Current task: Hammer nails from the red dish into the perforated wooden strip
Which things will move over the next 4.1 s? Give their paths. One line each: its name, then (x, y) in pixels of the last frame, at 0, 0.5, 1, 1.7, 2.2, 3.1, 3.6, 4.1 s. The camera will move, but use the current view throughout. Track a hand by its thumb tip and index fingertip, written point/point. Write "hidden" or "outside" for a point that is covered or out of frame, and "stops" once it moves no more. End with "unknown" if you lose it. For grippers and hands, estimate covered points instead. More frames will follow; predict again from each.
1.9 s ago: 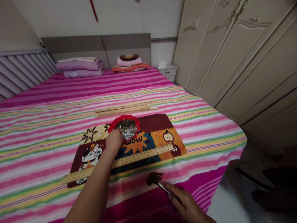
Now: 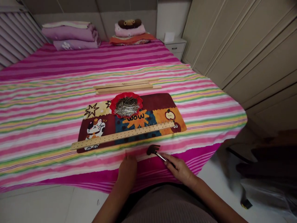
claw hammer: (161, 157) (160, 157) (160, 156) (140, 130) (146, 140) (164, 155) stops
metal nail: (126, 154) (129, 131) (131, 129) (130, 131) (131, 130) hidden hidden hidden
metal nail: hidden hidden hidden hidden hidden hidden (121, 108) (124, 127)
left hand: (130, 163)/(134, 163) (130, 129)/(127, 130) (131, 128)/(129, 128) (130, 131)/(130, 131) (129, 131)/(130, 132) (125, 111)/(128, 112) (123, 107)/(121, 109) (126, 125)/(122, 126)
right hand: (166, 162)/(159, 154) (165, 162)/(159, 153) (166, 162)/(159, 153) (148, 139)/(140, 128) (156, 149)/(146, 137) (168, 159)/(162, 153) stops

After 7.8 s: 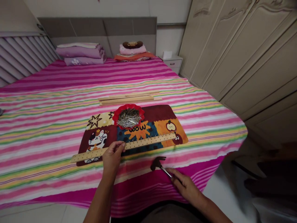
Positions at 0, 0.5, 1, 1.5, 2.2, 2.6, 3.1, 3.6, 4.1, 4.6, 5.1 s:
claw hammer: (165, 171) (166, 172) (165, 171) (147, 155) (147, 166) (163, 172) (164, 170) (163, 171) (163, 172) stops
metal nail: hidden hidden hidden hidden hidden hidden hidden (115, 132) (117, 143) (119, 144) (120, 144)
left hand: (125, 143)/(124, 143) (124, 143)/(123, 143) (124, 144)/(123, 144) (124, 145)/(124, 145) (124, 145)/(125, 145) (120, 128)/(122, 126) (129, 121)/(129, 122) (116, 131)/(112, 128) (117, 142)/(112, 140) (119, 143)/(116, 142) (120, 144)/(117, 142)
right hand: (172, 178)/(165, 169) (171, 178)/(164, 170) (172, 178)/(164, 170) (156, 165)/(148, 153) (157, 172)/(145, 162) (171, 178)/(163, 170) (172, 177)/(163, 169) (170, 178)/(163, 170) (169, 178)/(162, 171) (169, 178)/(162, 171) (169, 181)/(162, 173)

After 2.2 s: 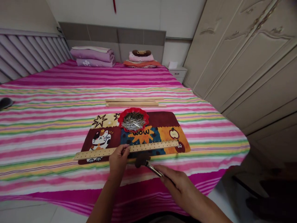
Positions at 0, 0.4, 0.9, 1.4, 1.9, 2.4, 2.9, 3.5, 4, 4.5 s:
claw hammer: (154, 170) (166, 178) (166, 177) (165, 177) (165, 179) (165, 179) (165, 181) (139, 150) (147, 167) (165, 177)
metal nail: hidden hidden hidden (122, 133) (123, 145) (125, 145) (126, 146) (126, 148) (126, 148) hidden
left hand: (129, 147)/(129, 147) (127, 130)/(128, 128) (135, 124)/(136, 125) (125, 132)/(120, 129) (124, 143)/(118, 141) (126, 144)/(121, 143) (126, 145)/(122, 144) (124, 148)/(124, 149) (124, 148)/(124, 148) (126, 126)/(127, 125)
right hand: (162, 177)/(151, 165) (173, 186)/(165, 177) (174, 185)/(165, 175) (173, 185)/(165, 177) (172, 186)/(164, 178) (172, 185)/(165, 177) (172, 188)/(164, 180) (146, 157)/(138, 146) (156, 173)/(146, 163) (172, 185)/(164, 176)

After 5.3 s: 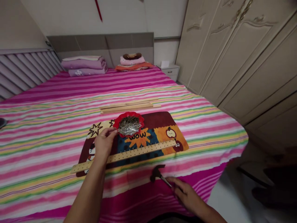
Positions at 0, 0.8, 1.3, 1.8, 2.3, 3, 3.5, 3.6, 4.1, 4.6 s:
claw hammer: (164, 180) (164, 181) (140, 170) (120, 159) (160, 181) (163, 177) stops
metal nail: (117, 130) (116, 155) (117, 156) (116, 158) hidden hidden hidden hidden hidden hidden
metal nail: hidden hidden hidden hidden hidden hidden (115, 135) (111, 141) (108, 156) (110, 156)
left hand: (117, 131)/(115, 130) (116, 154)/(116, 154) (116, 156)/(116, 156) (115, 158)/(116, 159) (112, 153)/(113, 151) (126, 128)/(124, 130) (116, 135)/(113, 134) (112, 141)/(110, 138) (108, 156)/(106, 153) (109, 155)/(108, 153)
right hand: (172, 187)/(164, 180) (170, 188)/(163, 181) (149, 178)/(139, 167) (128, 165)/(119, 157) (167, 187)/(159, 179) (172, 185)/(162, 177) (170, 183)/(162, 176) stops

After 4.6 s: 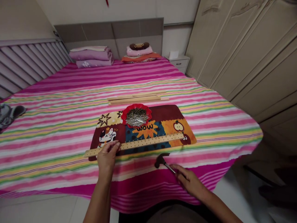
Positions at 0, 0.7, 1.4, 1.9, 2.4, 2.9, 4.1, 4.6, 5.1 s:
claw hammer: (168, 167) (169, 169) (125, 144) (157, 173) (172, 172) stops
perforated wooden strip: (137, 144) (137, 144) (137, 144) (131, 145) (137, 144) (147, 142) (151, 141) stops
metal nail: hidden hidden hidden hidden hidden hidden (133, 122) (133, 139) (138, 141)
left hand: (119, 142)/(117, 141) (121, 143)/(121, 143) (120, 145)/(121, 147) (119, 148)/(116, 142) (128, 148)/(128, 144) (133, 140)/(136, 134) (135, 123)/(133, 123) (134, 139)/(130, 138) (140, 140)/(137, 141)
right hand: (176, 172)/(169, 166) (175, 175)/(168, 167) (133, 152)/(125, 144) (167, 180)/(155, 172) (181, 180)/(171, 173) (181, 179)/(173, 172) (182, 177)/(172, 170) stops

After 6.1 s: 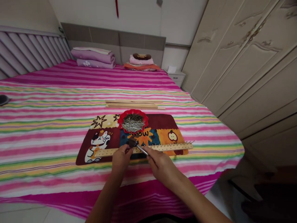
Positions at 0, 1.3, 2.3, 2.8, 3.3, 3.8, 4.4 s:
claw hammer: (142, 149) (163, 179) (162, 182) (161, 182) (162, 183) (149, 159) (147, 165)
metal nail: hidden hidden (125, 140) (130, 147) stops
left hand: (132, 148)/(132, 150) (135, 125)/(135, 126) (125, 142)/(124, 138) (131, 147)/(129, 145) (131, 147)/(130, 145) (129, 149)/(130, 150) (129, 149)/(130, 149)
right hand: (149, 157)/(141, 147) (172, 188)/(162, 180) (170, 190)/(161, 182) (170, 190)/(161, 183) (170, 190)/(161, 183) (156, 169)/(149, 157) (156, 174)/(147, 162)

